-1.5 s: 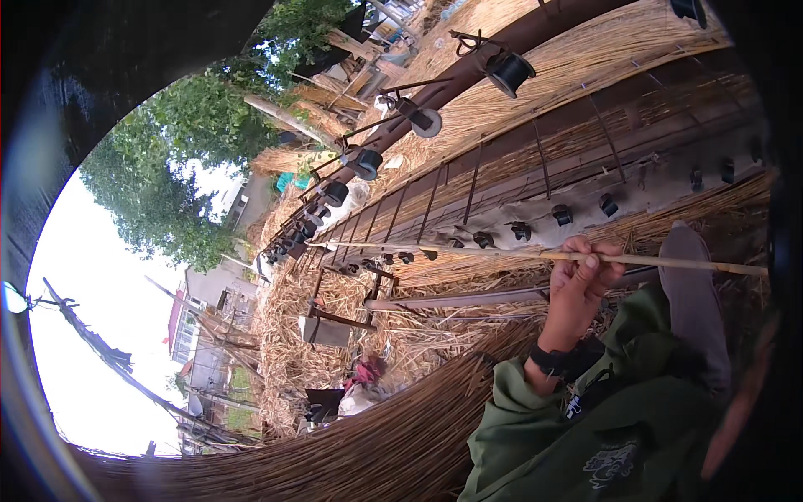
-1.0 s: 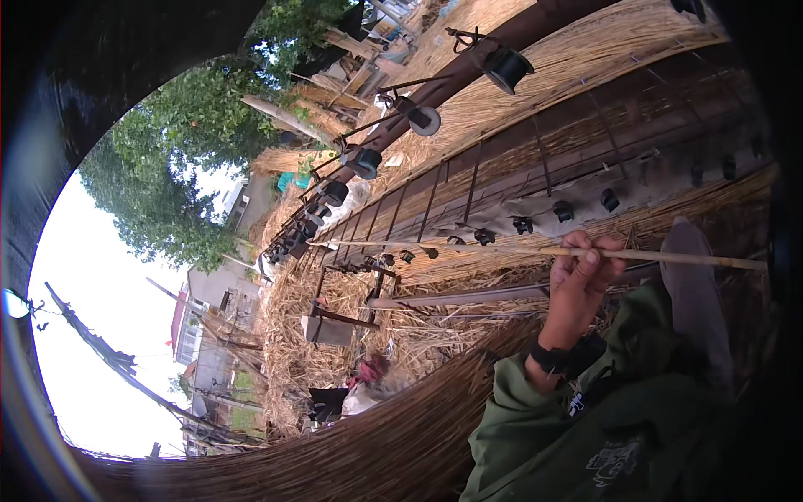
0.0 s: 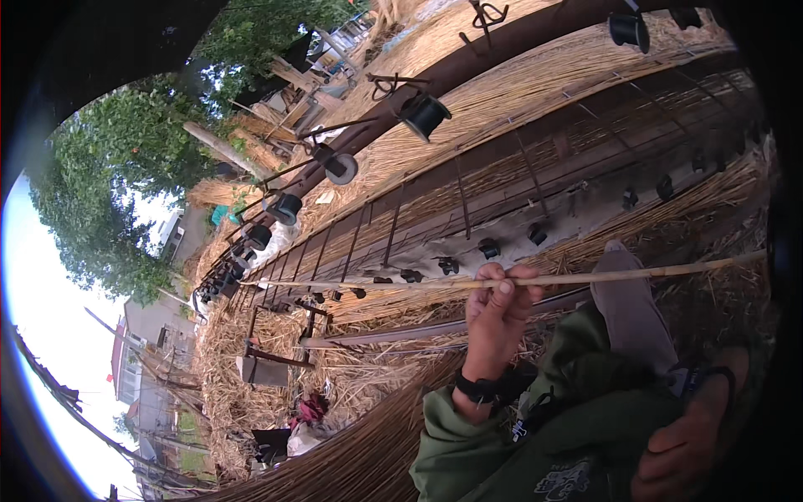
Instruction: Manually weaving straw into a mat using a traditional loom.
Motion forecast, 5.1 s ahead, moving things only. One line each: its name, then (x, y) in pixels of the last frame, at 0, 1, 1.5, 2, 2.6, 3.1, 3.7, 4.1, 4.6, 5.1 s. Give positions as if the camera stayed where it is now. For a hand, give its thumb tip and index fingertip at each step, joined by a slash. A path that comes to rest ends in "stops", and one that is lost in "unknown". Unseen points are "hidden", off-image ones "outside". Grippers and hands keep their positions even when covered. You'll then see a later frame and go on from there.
small bunch of reeds: hidden hidden hidden hidden hidden hidden hidden (390, 478) (346, 413) (466, 330)
left hand: (501, 287)/(500, 278) (562, 277)/(557, 278) (618, 302)/(620, 296) (597, 327)/(600, 322) (502, 382)/(506, 377) (364, 492)/(363, 501) (388, 488)/(388, 485) (376, 475)/(384, 478) (315, 414)/(324, 404) (399, 337)/(410, 334)
right hand: (661, 489)/(651, 481) (614, 371)/(620, 365) (653, 333)/(652, 328) (612, 260)/(605, 247) (614, 246)/(619, 252) (633, 229)/(639, 234) (638, 227)/(645, 234) (641, 230)/(644, 237) (578, 295)/(551, 259) (531, 306)/(519, 296)

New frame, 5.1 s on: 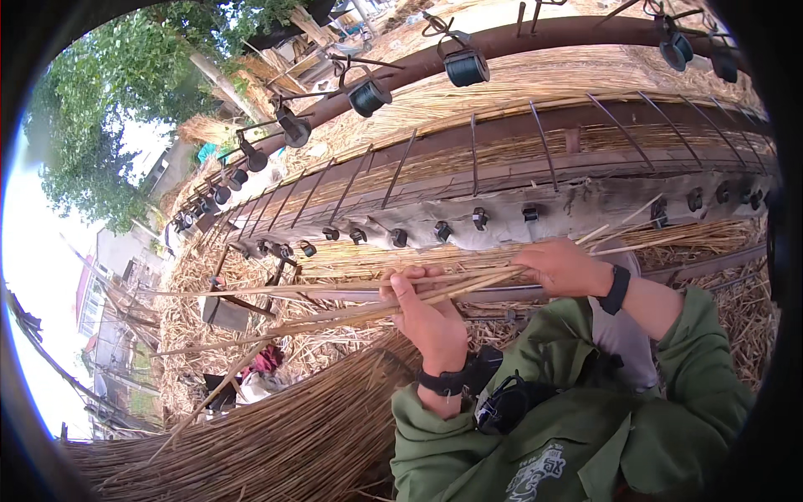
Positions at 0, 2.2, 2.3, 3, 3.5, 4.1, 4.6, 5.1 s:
small bunch of reeds: (458, 286) (642, 279) (645, 275) (651, 126) (651, 116) (646, 120) (635, 125) (621, 124)
left hand: (390, 280)/(401, 279) (331, 262)/(332, 265) (336, 256)/(337, 259) (437, 162)/(432, 154) (446, 163)/(440, 156) (441, 160)/(434, 153) (437, 151)/(432, 158) (429, 156)/(420, 155)
right hand: (523, 278)/(514, 265) (672, 278)/(676, 272) (688, 271)/(691, 263) (682, 132)/(681, 129) (680, 129)/(680, 123) (688, 132)/(684, 124) (691, 137)/(686, 131) (649, 119)/(647, 116)

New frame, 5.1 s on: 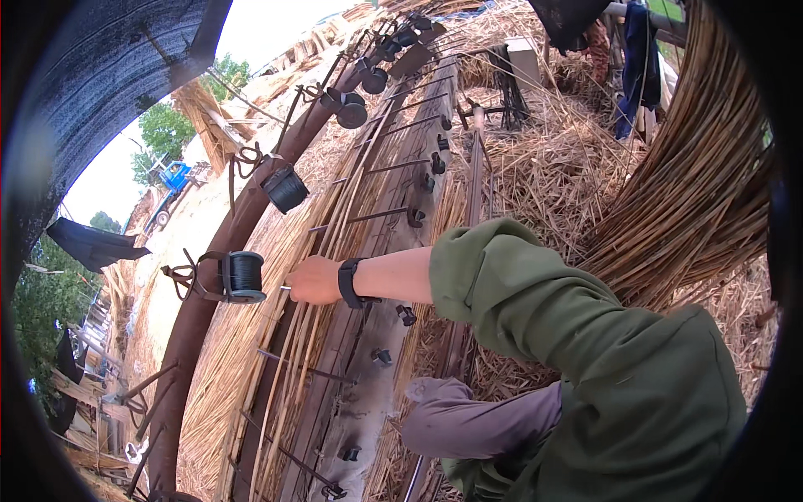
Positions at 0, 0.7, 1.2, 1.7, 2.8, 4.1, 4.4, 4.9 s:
small bunch of reeds: (301, 329) (308, 303) (316, 309) (305, 300) (299, 321) (304, 365) (297, 393) (274, 358)
left hand: outside outside outside outside (267, 501)/outside outside outside outside
right hand: (311, 295)/(308, 294) (322, 265)/(319, 264) (333, 249)/(331, 250) (326, 258)/(321, 254) (304, 304)/(302, 304) (352, 217)/(353, 214) (357, 212)/(352, 207) (365, 212)/(339, 201)

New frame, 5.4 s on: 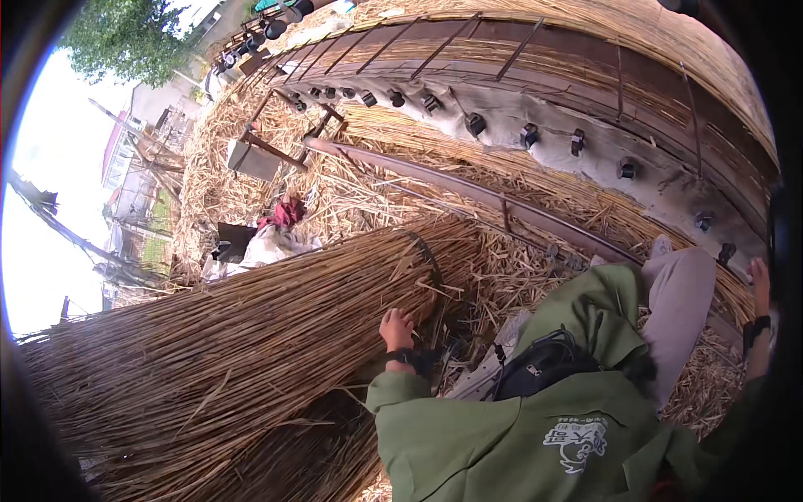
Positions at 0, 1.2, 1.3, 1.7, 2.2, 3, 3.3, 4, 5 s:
small bunch of reeds: hidden (309, 338) (322, 330) (442, 254) (709, 39) (731, 317) (705, 294) (597, 198) (580, 133)
single reed stalk: hidden hidden hidden hidden hidden hidden hidden (666, 286) (683, 227)
left hand: (395, 307)/(395, 305) (304, 318)/(315, 317) (298, 302)/(306, 303) (263, 257)/(263, 254) (591, 232)/(589, 219) (568, 215)/(574, 209) (544, 212)/(550, 202) (522, 163)/(527, 168) (500, 102)/(496, 101)
right hand: (752, 248)/(750, 240) (707, 260)/(701, 259) (697, 257)/(690, 256) (672, 243)/(667, 242) (698, 264)/(703, 212) (742, 309)/(732, 297) (723, 306)/(715, 297) (724, 281)/(715, 274) (680, 204)/(665, 193)

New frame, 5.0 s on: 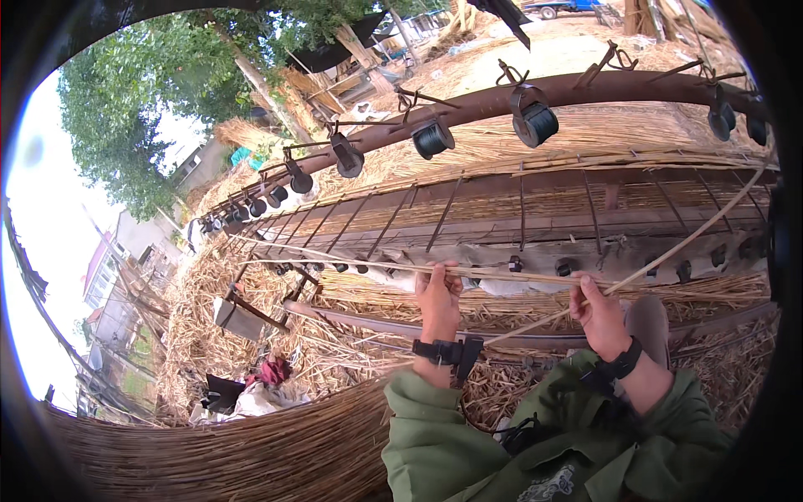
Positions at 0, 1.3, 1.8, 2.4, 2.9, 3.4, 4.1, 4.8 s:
small bunch of reeds: (489, 274) (471, 281) (469, 287) (481, 192) (561, 163) stops
single reed stalk: (602, 295) (614, 310) (602, 311) (640, 364) (614, 338) (563, 248) (555, 249) (539, 240)
left hand: (436, 263)/(433, 263) (425, 268)/(430, 275) (429, 269)/(436, 272) (403, 200)/(409, 204) (576, 346)/(583, 330) (540, 249)/(541, 239) (520, 251)/(520, 243) (528, 246)/(529, 239)
right hand: (592, 281)/(579, 279) (606, 292)/(598, 288) (559, 316)/(550, 308) (677, 334)/(665, 340) (704, 312)/(696, 308) (714, 305)/(703, 291) (680, 327)/(673, 305) (665, 277)/(653, 270)

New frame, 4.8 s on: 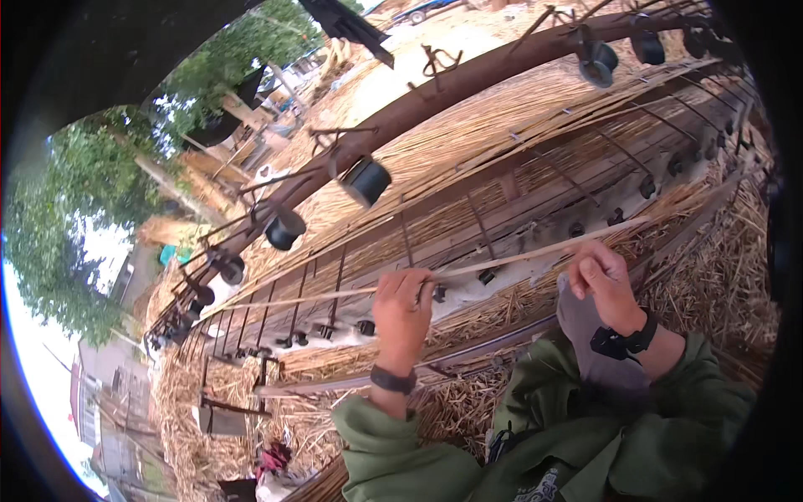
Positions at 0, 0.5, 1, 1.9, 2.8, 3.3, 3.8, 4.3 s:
single reed stalk: (433, 276) (545, 140) hidden hidden hidden hidden hidden hidden
left hand: (424, 286)/(422, 279) (410, 236)/(396, 218) (490, 327)/(484, 314) (558, 363)/(548, 328) (530, 378)/(536, 370) (508, 282)/(504, 272) (571, 291)/(567, 285) (566, 291)/(562, 286)
right hand: (582, 263)/(567, 259) (548, 345)/(542, 338) (587, 334)/(576, 334) (577, 306)/(573, 299) (606, 324)/(600, 321) unknown

